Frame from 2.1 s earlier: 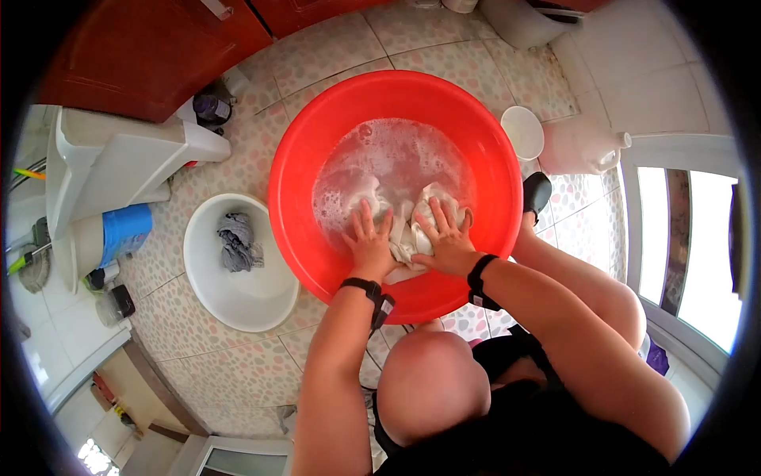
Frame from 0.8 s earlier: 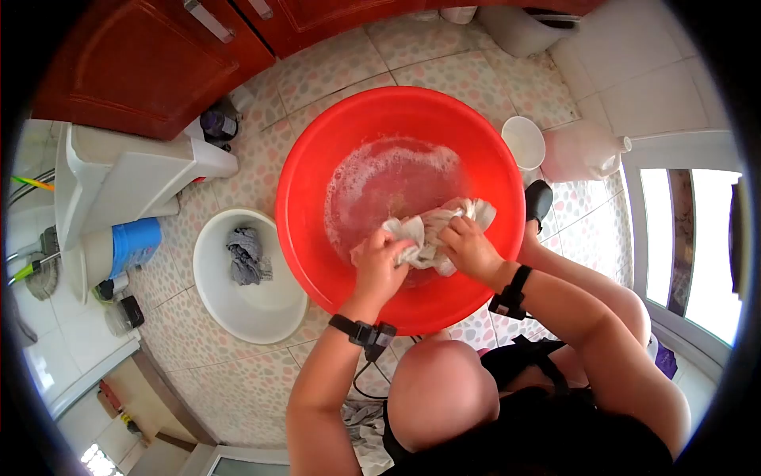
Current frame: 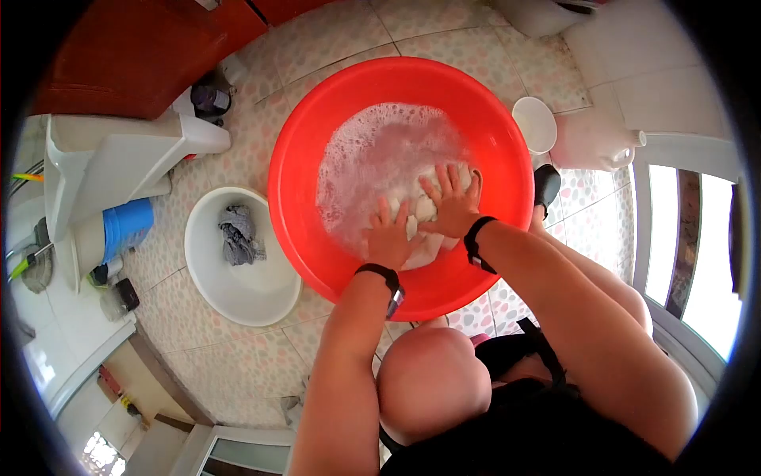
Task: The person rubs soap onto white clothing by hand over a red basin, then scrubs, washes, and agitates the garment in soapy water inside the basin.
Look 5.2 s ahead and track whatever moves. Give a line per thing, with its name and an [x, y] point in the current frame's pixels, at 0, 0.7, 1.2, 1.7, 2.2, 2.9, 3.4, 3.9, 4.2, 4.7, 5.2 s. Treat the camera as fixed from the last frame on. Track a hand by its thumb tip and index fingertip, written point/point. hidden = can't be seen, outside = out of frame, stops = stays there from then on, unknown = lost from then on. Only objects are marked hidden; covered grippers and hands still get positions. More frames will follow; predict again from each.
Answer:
white garment: [421, 217] [411, 205] [421, 218] [415, 208] [414, 205] [422, 223] [415, 218] [409, 206] [411, 192] [423, 214] [419, 212]
left hand: [420, 236]/[406, 200] [394, 182]/[383, 178] [401, 220]/[382, 194] [415, 234]/[404, 188] [406, 199]/[390, 180] [417, 258]/[411, 210] [413, 235]/[401, 190] [393, 201]/[385, 176] [369, 207]/[361, 171] [417, 271]/[420, 217] [406, 228]/[403, 191]
right hand: [421, 223]/[426, 175] [414, 173]/[423, 158] [452, 228]/[452, 205] [423, 239]/[414, 183] [408, 189]/[413, 155] [449, 256]/[439, 212] [430, 235]/[419, 188] [423, 186]/[416, 164] [459, 189]/[451, 170] [445, 259]/[427, 212] [433, 226]/[420, 182]

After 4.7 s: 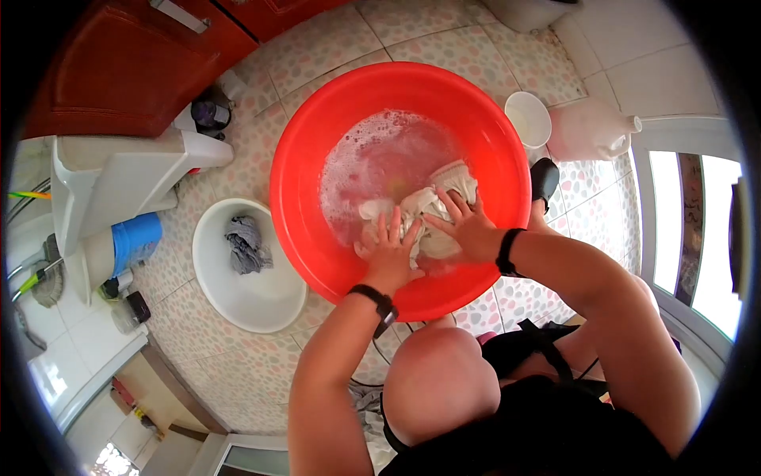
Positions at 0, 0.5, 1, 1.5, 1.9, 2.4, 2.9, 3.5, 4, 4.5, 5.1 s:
white garment: [422, 215] [419, 214] [400, 196] [392, 187] [423, 180] [394, 172] [399, 200] [397, 190] [397, 196] [384, 208] [370, 281]
left hand: [420, 272]/[419, 219] [408, 230]/[402, 194] [370, 204]/[355, 177] [322, 228]/[312, 193] [389, 207]/[374, 163] [328, 182]/[319, 170] [367, 241]/[362, 204] [382, 220]/[391, 209] [368, 237]/[365, 210] [365, 235]/[351, 200] [318, 254]/[291, 225]
right hand: [446, 258]/[425, 213] [433, 227]/[419, 184] [434, 195]/[417, 157] [460, 169]/[434, 133] [478, 162]/[459, 126] [473, 146]/[453, 110] [444, 210]/[415, 170] [422, 195]/[400, 167] [427, 231]/[390, 177] [404, 215]/[387, 197] [448, 254]/[401, 151]

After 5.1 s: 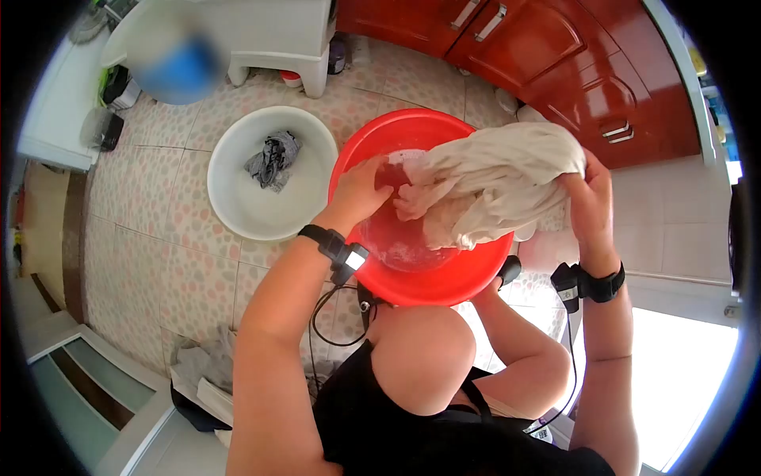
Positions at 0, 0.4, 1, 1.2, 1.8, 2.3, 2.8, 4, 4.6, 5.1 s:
white garment: [493, 184] [463, 192] [431, 213] [469, 193] [486, 179] [432, 213] [424, 208] [416, 200] stops
left hand: [390, 187]/[385, 157] [377, 200]/[377, 178] [392, 230]/[394, 220] [394, 226]/[396, 221] [417, 177]/[437, 194] [399, 201]/[392, 193] [411, 246]/[401, 194] [427, 227]/[453, 191] [423, 223]/[437, 188] [415, 203]/[410, 178]
right hand: [558, 168]/[552, 144] [531, 166]/[526, 151] [484, 215]/[482, 201] [549, 194]/[540, 171] [553, 198]/[548, 160] [482, 239]/[483, 222] [430, 249]/[447, 221] [425, 246]/[425, 246] stops

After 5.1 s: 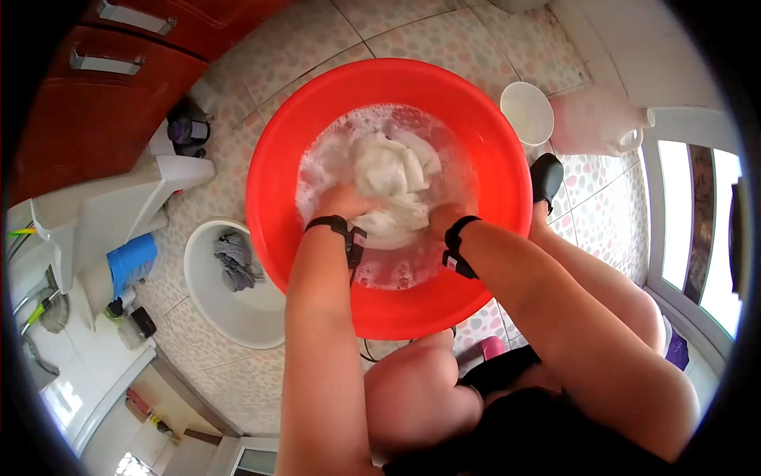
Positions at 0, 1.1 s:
left hand: [374, 204]/[354, 167] [364, 231]/[383, 198]

